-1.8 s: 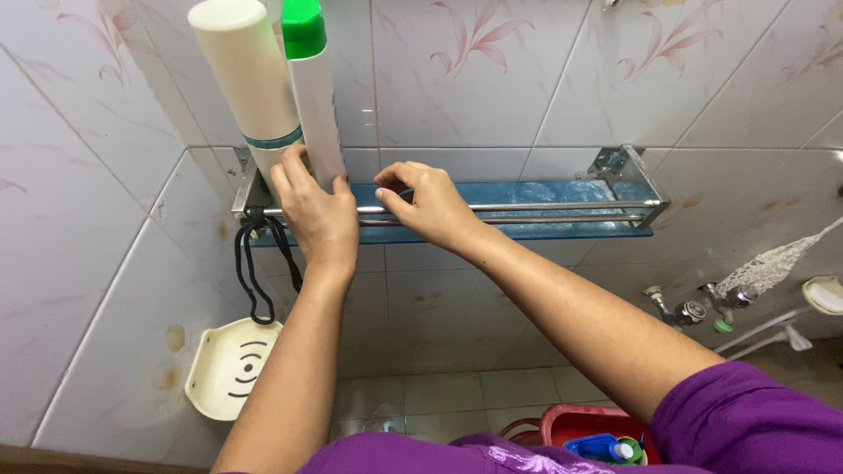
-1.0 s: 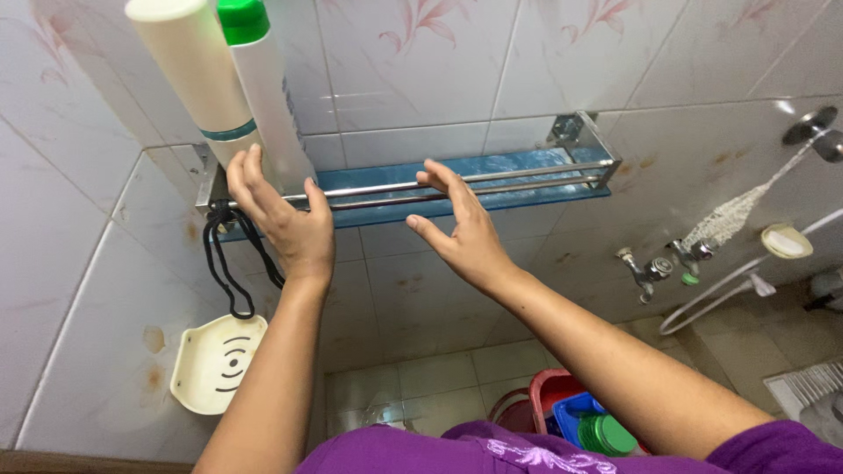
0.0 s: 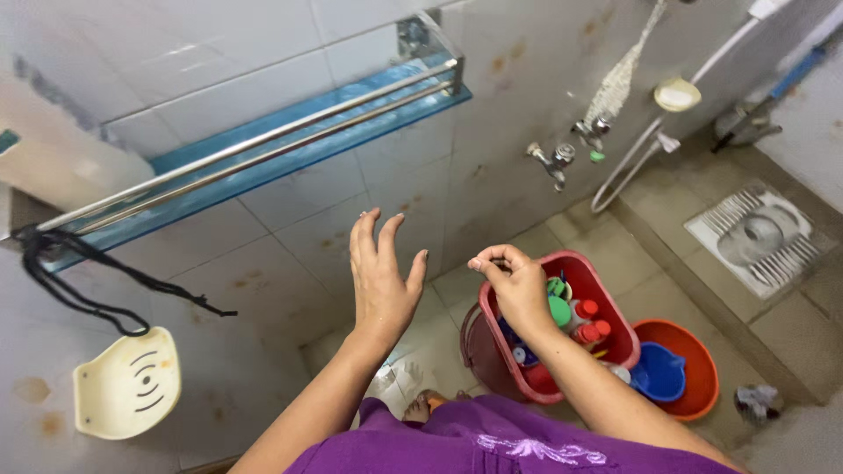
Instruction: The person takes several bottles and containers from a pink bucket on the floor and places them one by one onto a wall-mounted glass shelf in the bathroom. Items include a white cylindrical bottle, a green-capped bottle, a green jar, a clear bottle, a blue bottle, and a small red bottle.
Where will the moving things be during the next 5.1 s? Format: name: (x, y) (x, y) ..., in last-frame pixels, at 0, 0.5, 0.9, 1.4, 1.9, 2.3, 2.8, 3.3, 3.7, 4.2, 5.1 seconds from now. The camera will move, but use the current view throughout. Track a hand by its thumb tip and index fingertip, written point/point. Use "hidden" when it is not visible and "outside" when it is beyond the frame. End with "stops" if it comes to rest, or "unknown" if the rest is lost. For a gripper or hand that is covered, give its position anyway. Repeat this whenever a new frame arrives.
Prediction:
green jar with lid: (555, 313) (555, 313) (555, 313) (555, 313) (555, 313) (538, 308) (535, 310) (534, 316) (529, 333) (500, 320) (423, 297)
left hand: (421, 255)/(397, 216) (506, 289)/(485, 245) (528, 322)/(512, 282) (531, 328)/(519, 292) (526, 323)/(519, 291) (526, 323)/(520, 288) (513, 330)/(509, 305) (508, 334)/(504, 309) (507, 328)/(506, 302) (494, 331)/(489, 302) (426, 345)/(406, 259)
right hand: (481, 261)/(478, 261) (530, 285)/(525, 312) (554, 306)/(553, 343) (548, 322)/(551, 325) (541, 317)/(551, 307) (536, 323)/(552, 298) (530, 321)/(548, 292) (530, 323)/(549, 301) (526, 336)/(551, 319) (499, 326)/(516, 306) (430, 302)/(432, 259)

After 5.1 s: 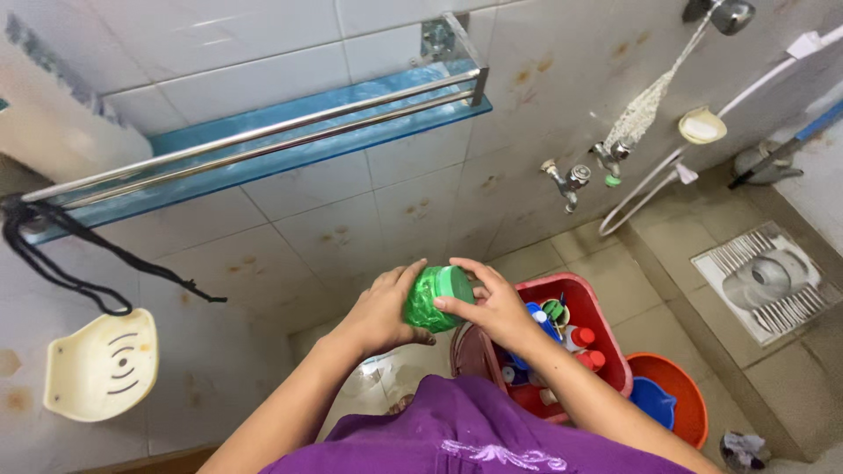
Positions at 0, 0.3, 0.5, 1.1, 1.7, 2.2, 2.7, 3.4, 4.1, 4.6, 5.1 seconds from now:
white bottle with green cap: (76, 112) (76, 112) (76, 112) (76, 112) (76, 112) (76, 112) (76, 112) (76, 112) (76, 112) (12, 52) (11, 60)
green jar with lid: (436, 298) (396, 294) (366, 291) (221, 318) outside outside outside outside outside outside outside
left hand: (432, 345)/(423, 258) (398, 345)/(375, 262) (383, 343)/(341, 261) (203, 300)/(244, 254) outside outside outside outside outside (73, 127)/(8, 145) (92, 140)/(52, 167)
right hand: (443, 304)/(449, 262) (392, 307)/(400, 248) (361, 305)/(369, 242) (262, 278)/(257, 218) (274, 257)/(275, 234) (265, 220)/(271, 196) (317, 239)/(318, 225) (362, 232)/(357, 220) (347, 247)/(342, 237) (341, 256)/(337, 246) (362, 263)/(356, 252)

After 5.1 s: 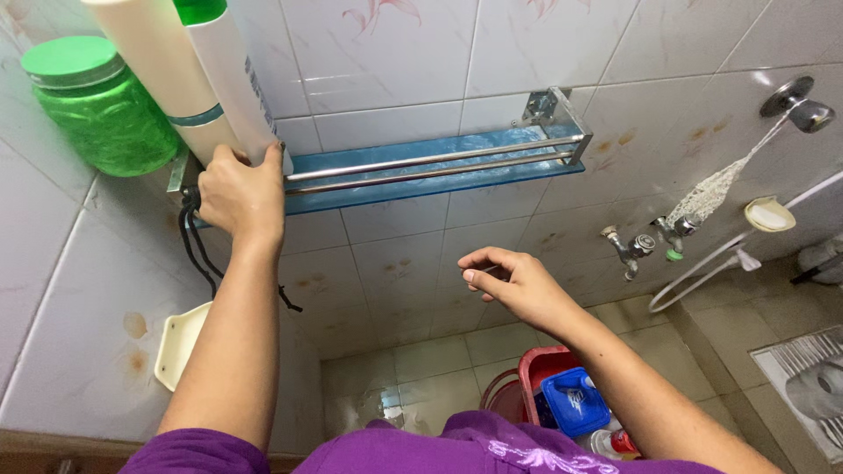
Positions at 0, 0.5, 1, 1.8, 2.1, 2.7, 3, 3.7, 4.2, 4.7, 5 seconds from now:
white bottle with green cap: (237, 86) (275, 159) stops
clear Lily bottle: hidden (640, 468) (640, 468) (640, 468) (640, 468) (640, 468) (640, 468) (640, 468) (624, 460) (593, 455) (584, 460)
left hand: (277, 148)/(243, 164) (296, 167)/(216, 157) (528, 325)/(503, 260) (578, 367)/(564, 308) (591, 364)/(580, 310) (600, 365)/(598, 335) (593, 386)/(592, 359) (569, 430)/(576, 410) (560, 442)/(565, 425) (563, 449)/(565, 434) (563, 449)/(564, 432)
right hand: (468, 275)/(459, 266) (491, 288)/(483, 281) (523, 297)/(518, 285) (579, 343)/(575, 332) (596, 349)/(593, 342) (616, 382)/(607, 378) (614, 408)/(608, 405) (600, 465)/(593, 463) (625, 470)/(643, 466) (594, 459)/(602, 461) (580, 465)/(589, 465)

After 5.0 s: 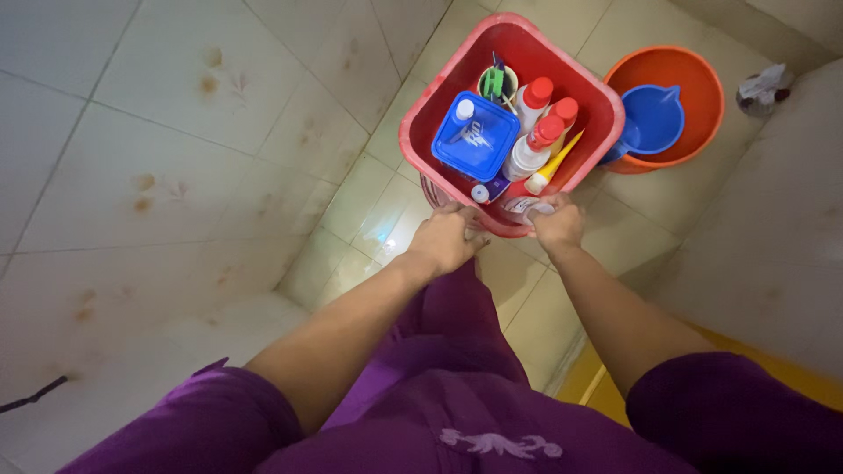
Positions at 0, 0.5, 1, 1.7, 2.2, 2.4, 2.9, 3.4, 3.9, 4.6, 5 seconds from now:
clear Lily bottle: (529, 208) (530, 219) (492, 301) hidden hidden hidden hidden hidden hidden hidden hidden
left hand: (484, 243)/(477, 215) (496, 249)/(486, 210) (484, 254)/(458, 177) (400, 337)/(357, 227) (258, 297)/(215, 238) (214, 297)/(181, 226) outside unknown
right hand: (531, 213)/(541, 203) (545, 211)/(553, 192) (536, 212)/(535, 184) (426, 226)/(397, 188) (233, 242)/outside (155, 206)/outside unknown

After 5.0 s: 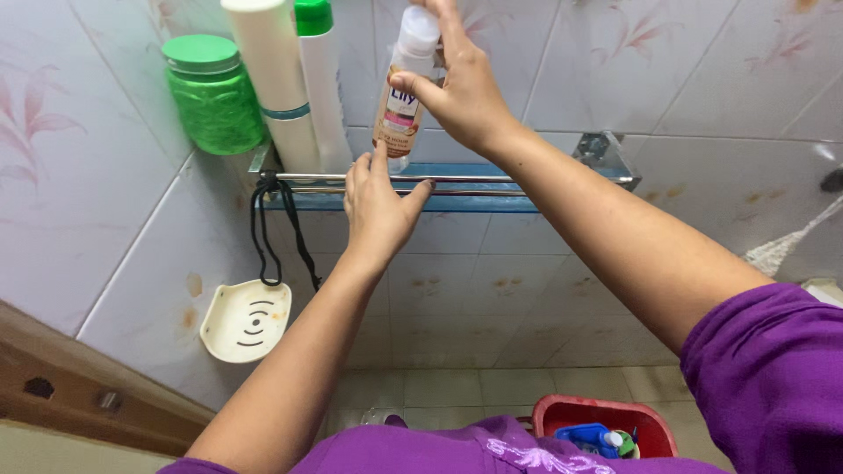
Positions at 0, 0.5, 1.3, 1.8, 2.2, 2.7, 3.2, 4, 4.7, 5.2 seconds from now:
clear Lily bottle: (404, 95) (377, 112) (371, 126) (384, 120) (377, 116) (382, 116) stops
left hand: (428, 187)/(376, 144) (385, 183)/(326, 149) (376, 189)/(316, 155) (384, 195)/(331, 156) (395, 204)/(339, 163) (414, 210)/(352, 168) (417, 210)/(357, 171) (466, 241)/(411, 194) (555, 316)/(520, 261) (624, 397)/(598, 351)
right hand: (396, 79)/(419, 3) (357, 99)/(367, 23) (369, 150)/(377, 110) (371, 143)/(403, 100) (373, 169)/(402, 117) (377, 177)/(407, 136) (407, 174)/(417, 159) (479, 222)/(485, 176) (608, 357)/(616, 359) (702, 449)/(696, 446)

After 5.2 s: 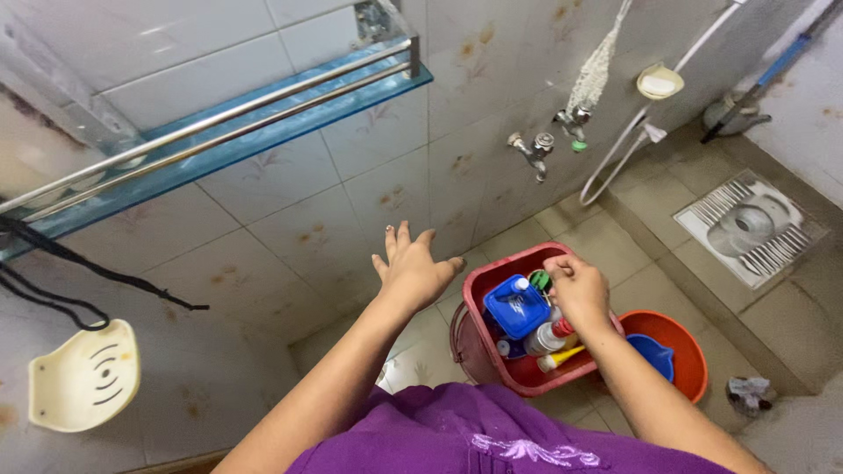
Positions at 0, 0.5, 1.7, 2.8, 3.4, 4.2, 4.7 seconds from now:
blue bottle with white cap: (515, 290) (515, 290) (515, 290) (514, 301) (501, 304) (485, 293) (482, 291)
left hand: (461, 266)/(430, 234) (495, 289)/(468, 260) (502, 296)/(507, 291) (486, 308)/(482, 301) (484, 304)/(489, 294) (500, 284)/(498, 274) (494, 290)/(490, 270)
right hand: (550, 267)/(547, 266) (565, 304)/(563, 322) (513, 320)/(512, 317) (517, 303)/(523, 292) (504, 299)/(511, 293) (505, 262)/(504, 263) (489, 261)/(492, 260)

